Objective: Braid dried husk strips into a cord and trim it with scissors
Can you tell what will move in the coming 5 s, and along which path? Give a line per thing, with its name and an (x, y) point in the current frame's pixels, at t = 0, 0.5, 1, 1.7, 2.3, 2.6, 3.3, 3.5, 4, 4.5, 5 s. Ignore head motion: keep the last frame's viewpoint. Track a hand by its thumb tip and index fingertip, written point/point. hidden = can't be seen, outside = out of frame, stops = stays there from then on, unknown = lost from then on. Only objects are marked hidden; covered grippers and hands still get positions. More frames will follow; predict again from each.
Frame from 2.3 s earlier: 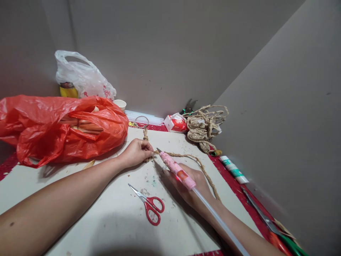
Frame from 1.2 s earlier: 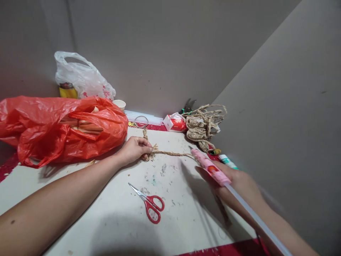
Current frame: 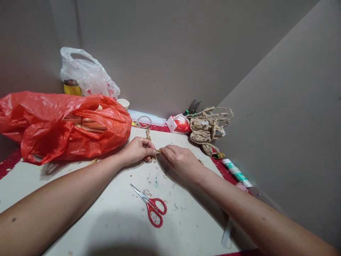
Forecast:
braided husk cord: (158, 151) (158, 153) (158, 152) (159, 155) (163, 153) (163, 153) (160, 157) (165, 154) (159, 155) stops
left hand: (157, 153)/(155, 152) (158, 153)/(155, 153) (158, 152)/(155, 152) (157, 155)/(158, 156) (159, 153)/(157, 154) (159, 152)/(156, 153) (155, 156)/(158, 158) (157, 155)/(157, 157) (159, 155)/(157, 155) (156, 155)/(159, 158) (160, 154)/(157, 155)
right hand: (164, 156)/(164, 157) (163, 155)/(163, 159) (162, 157)/(157, 148) (162, 155)/(165, 161) (171, 147)/(171, 157) (170, 158)/(166, 148) (161, 157)/(165, 161) (170, 151)/(170, 163) (166, 158)/(162, 158) (163, 155)/(166, 164) (168, 160)/(159, 151)

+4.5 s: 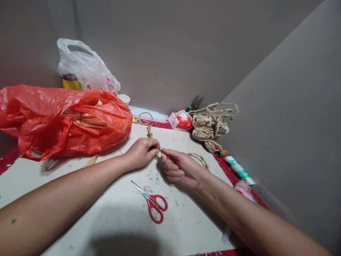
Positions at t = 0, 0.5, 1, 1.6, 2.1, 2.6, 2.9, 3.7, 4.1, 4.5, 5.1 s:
braided husk cord: (161, 151) (159, 152) (160, 153) (159, 149) (160, 151) (197, 152) (200, 153) (195, 151) (199, 150) (195, 152) (201, 152)
right hand: (163, 151)/(167, 160) (169, 156)/(160, 147) (162, 153)/(165, 158) (168, 157)/(163, 147) (164, 153)/(164, 158) (160, 150)/(165, 153) (167, 138)/(167, 153) (164, 147)/(163, 157) (162, 147)/(160, 147) (161, 147)/(161, 155) (166, 144)/(162, 141)

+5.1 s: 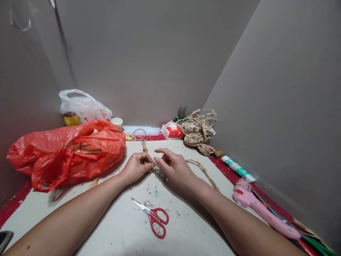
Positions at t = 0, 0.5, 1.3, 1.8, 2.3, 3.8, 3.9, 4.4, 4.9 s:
braided husk cord: (189, 161) (186, 161) (180, 163) (187, 162) (186, 163) (178, 156) (179, 155) (199, 149) (227, 134)
left hand: (156, 166)/(153, 165) (152, 160)/(150, 156) (153, 162)/(150, 170) (151, 161)/(149, 168) (155, 161)/(148, 167) (151, 133)/(147, 131) (151, 127)/(147, 127) (173, 121)/(178, 123) (208, 101)/(222, 101)
right hand: (158, 158)/(155, 156) (160, 162)/(161, 167) (153, 168)/(153, 175) (153, 165)/(154, 171) (263, 194)/(260, 196) (164, 212)/(167, 220) (170, 208)/(174, 220) (164, 219)/(151, 194) (154, 244)/(140, 244)

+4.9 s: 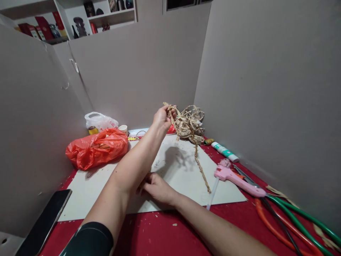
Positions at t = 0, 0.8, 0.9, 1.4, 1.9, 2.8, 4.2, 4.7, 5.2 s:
braided husk cord: (184, 124) (155, 153) (154, 156) (145, 171) (144, 171) (144, 158) (146, 163) (148, 164) (152, 161)
left hand: (169, 106)/(173, 106) (150, 150)/(153, 143) (149, 157)/(152, 150) (139, 176)/(142, 165) (136, 173)/(134, 168) (107, 166)/(106, 164) (106, 162)/(109, 160) (138, 170)/(138, 168) (148, 168)/(149, 169)
right hand: (137, 186)/(131, 186) (165, 155)/(165, 149) (158, 157)/(158, 154) (148, 174)/(145, 176) (152, 172)/(150, 175) (160, 159)/(157, 159) (154, 167)/(150, 168) (154, 165)/(150, 154) (150, 165)/(154, 167)

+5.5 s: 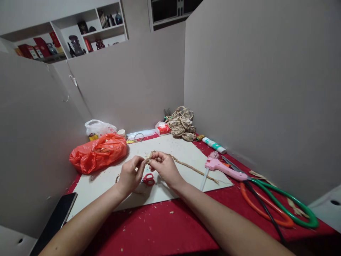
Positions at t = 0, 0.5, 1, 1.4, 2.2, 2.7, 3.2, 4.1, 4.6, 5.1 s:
braided husk cord: (150, 156) (148, 159) (147, 163) (149, 163) (147, 168) (147, 162) (148, 161) (147, 161) (148, 160) (133, 154)
left hand: (145, 163)/(145, 164) (143, 168)/(143, 170) (143, 174)/(143, 175) (145, 174)/(144, 172) (144, 177)/(142, 177) (144, 174)/(144, 176) (140, 171)/(140, 171) (137, 173)/(138, 172) (142, 172)/(142, 170) (134, 158)/(132, 160)
right hand: (149, 162)/(152, 161) (148, 164)/(149, 164) (147, 171)/(149, 170) (149, 169)/(151, 167) (148, 172)/(149, 171) (145, 171)/(148, 170) (147, 169)/(145, 167) (146, 172)/(144, 170) (147, 169)/(147, 166) (144, 167)/(145, 152)

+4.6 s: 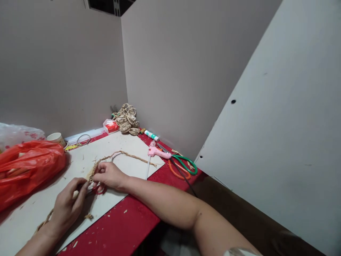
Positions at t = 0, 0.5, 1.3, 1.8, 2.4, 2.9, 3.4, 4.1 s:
braided husk cord: (94, 169) (70, 168) (71, 174) (91, 155) (87, 168) (97, 169) (59, 178) (68, 181)
left hand: (87, 187)/(88, 184) (72, 173)/(69, 177) (83, 130)/(84, 132) (74, 166)/(89, 157) (66, 183)/(74, 172) (96, 173)/(96, 182) (61, 178)/(63, 183) (70, 184)/(69, 189)
right hand: (93, 181)/(94, 177) (89, 181)/(89, 161) (86, 220)/(69, 228) (113, 141)/(105, 141) (105, 147)/(104, 153) (101, 152)/(102, 160) (97, 181)/(99, 183) (101, 192)/(104, 190)

